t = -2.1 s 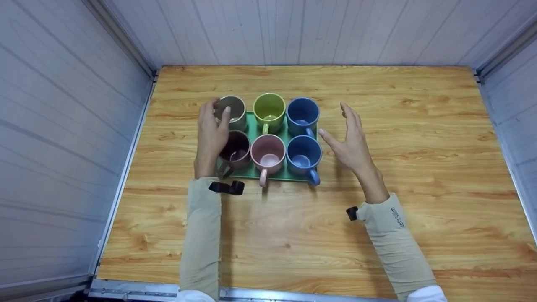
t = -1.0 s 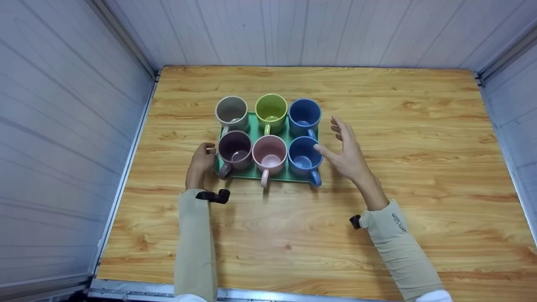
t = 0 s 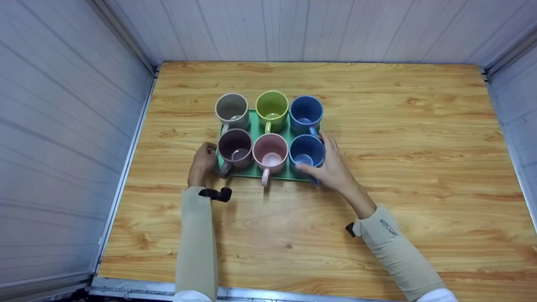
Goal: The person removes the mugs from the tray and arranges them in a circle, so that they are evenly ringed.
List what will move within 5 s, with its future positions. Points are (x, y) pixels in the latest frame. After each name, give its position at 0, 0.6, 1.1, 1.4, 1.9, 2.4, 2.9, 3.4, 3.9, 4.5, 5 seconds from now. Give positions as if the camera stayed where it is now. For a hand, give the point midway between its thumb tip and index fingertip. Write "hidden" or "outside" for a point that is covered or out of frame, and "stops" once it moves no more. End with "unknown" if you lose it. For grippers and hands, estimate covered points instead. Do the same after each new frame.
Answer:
blue mug: (306, 154) (305, 154) (306, 154) (307, 154) (313, 155) (331, 155) (356, 144) (375, 131) (390, 121) (393, 117) (394, 115)
right hand: (306, 146) (301, 148) (301, 150) (302, 150) (308, 153) (327, 151) (353, 139) (374, 125) (389, 112) (393, 107) (393, 106)

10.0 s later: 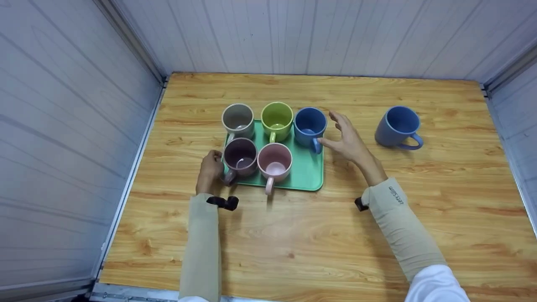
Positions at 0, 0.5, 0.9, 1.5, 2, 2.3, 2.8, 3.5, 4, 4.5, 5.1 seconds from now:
blue mug: (310, 127) (310, 127) (310, 126) (309, 126) (315, 127) (323, 128) (336, 131) (362, 144) (382, 153) (396, 157) (404, 158)
right hand: (321, 123) (313, 121) (309, 119) (307, 120) (313, 121) (322, 122) (335, 126) (362, 138) (384, 148) (398, 151) (408, 152)

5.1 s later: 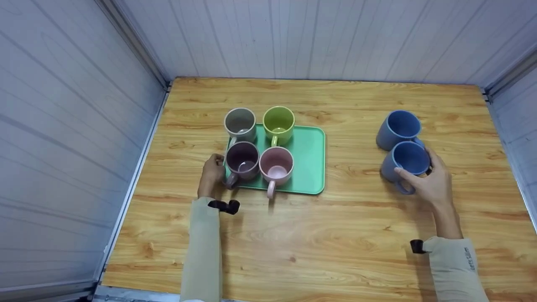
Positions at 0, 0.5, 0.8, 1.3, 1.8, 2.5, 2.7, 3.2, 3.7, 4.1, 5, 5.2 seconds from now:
blue mug: (405, 162) (408, 162) (411, 160) (413, 159) (416, 159) stops
right hand: (409, 156) (414, 156) (416, 155) (420, 152) (424, 153) (428, 151) (429, 151) (429, 149) (427, 138) (405, 135) (351, 140) (341, 143)

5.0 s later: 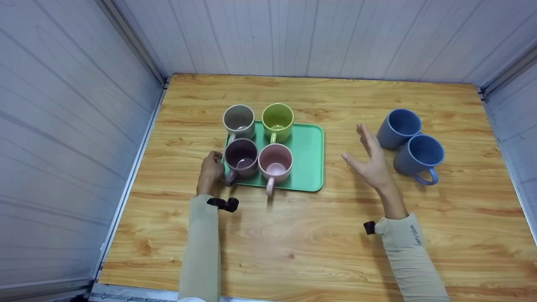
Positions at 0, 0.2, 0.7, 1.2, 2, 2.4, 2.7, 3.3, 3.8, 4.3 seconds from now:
pink mug: (275, 163) (275, 163) (275, 163) (275, 163) (275, 163) (275, 162) (275, 163) (275, 162) (283, 163) (300, 161)
right hand: (351, 138) (340, 141) (318, 146) (297, 156) (279, 160) (275, 157) (274, 158) (274, 158) (280, 158) (299, 156)

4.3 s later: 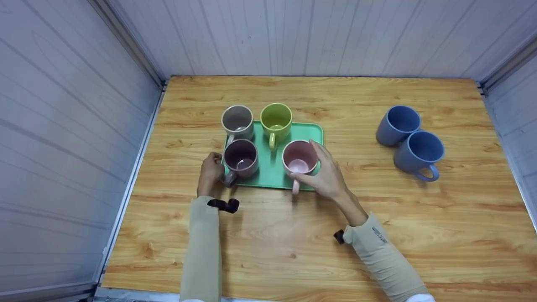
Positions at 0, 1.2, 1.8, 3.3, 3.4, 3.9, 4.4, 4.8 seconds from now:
pink mug: (300, 160) (346, 163) (363, 168) (406, 180) (407, 180) (411, 181) stops
right hand: (298, 155) (345, 160) (362, 163) (407, 174) (408, 174) (413, 177) (415, 178) (417, 179)

